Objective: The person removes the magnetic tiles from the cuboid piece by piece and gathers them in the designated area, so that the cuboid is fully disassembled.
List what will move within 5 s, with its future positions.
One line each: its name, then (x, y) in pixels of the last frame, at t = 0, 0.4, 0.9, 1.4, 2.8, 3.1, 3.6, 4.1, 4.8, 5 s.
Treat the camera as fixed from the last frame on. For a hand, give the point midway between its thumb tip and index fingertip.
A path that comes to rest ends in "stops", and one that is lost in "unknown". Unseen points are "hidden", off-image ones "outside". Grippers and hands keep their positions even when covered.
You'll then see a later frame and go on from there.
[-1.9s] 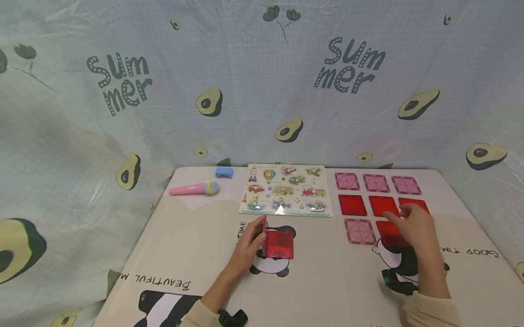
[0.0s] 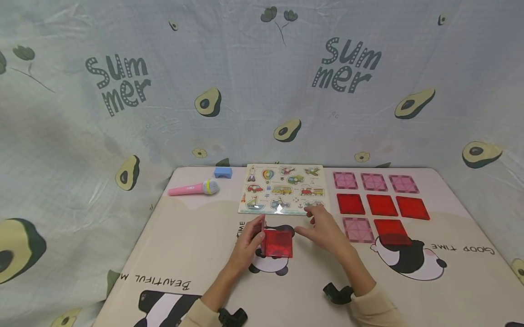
red square magnetic tile: (278, 244) (278, 244) (279, 244) (281, 243) (289, 235) (290, 235) (304, 227) (329, 217) (377, 206) (390, 206)
pink square magnetic tile: (264, 235) (263, 235) (262, 236) (261, 236) (263, 235) (264, 234) (265, 234) (264, 233) (279, 239) (285, 240)
left hand: (261, 224) (260, 224) (258, 225) (254, 225) (252, 228) (252, 227) (252, 227) (251, 226) (268, 234) (275, 237)
right hand: (296, 220) (283, 232) (280, 245) (282, 246) (291, 228) (290, 226) (307, 219) (333, 210) (386, 200) (401, 201)

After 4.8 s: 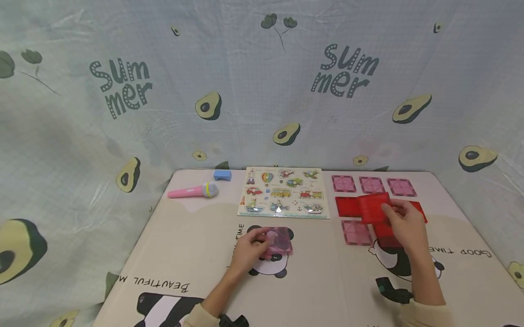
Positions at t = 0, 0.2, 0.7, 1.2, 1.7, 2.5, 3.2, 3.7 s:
red square magnetic tile: (375, 208) (388, 208) (413, 214) (425, 225) (424, 233) (419, 235) stops
pink square magnetic tile: (278, 241) (284, 242) (305, 251) (332, 260) (350, 268) (363, 267) (369, 267) (368, 268)
left hand: (267, 236) (274, 239) (296, 247) (324, 254) (341, 262) (360, 267) (364, 270) (353, 262)
right hand: (384, 203) (399, 204) (425, 210) (439, 221) (437, 230) (424, 234) (423, 235) (426, 224)

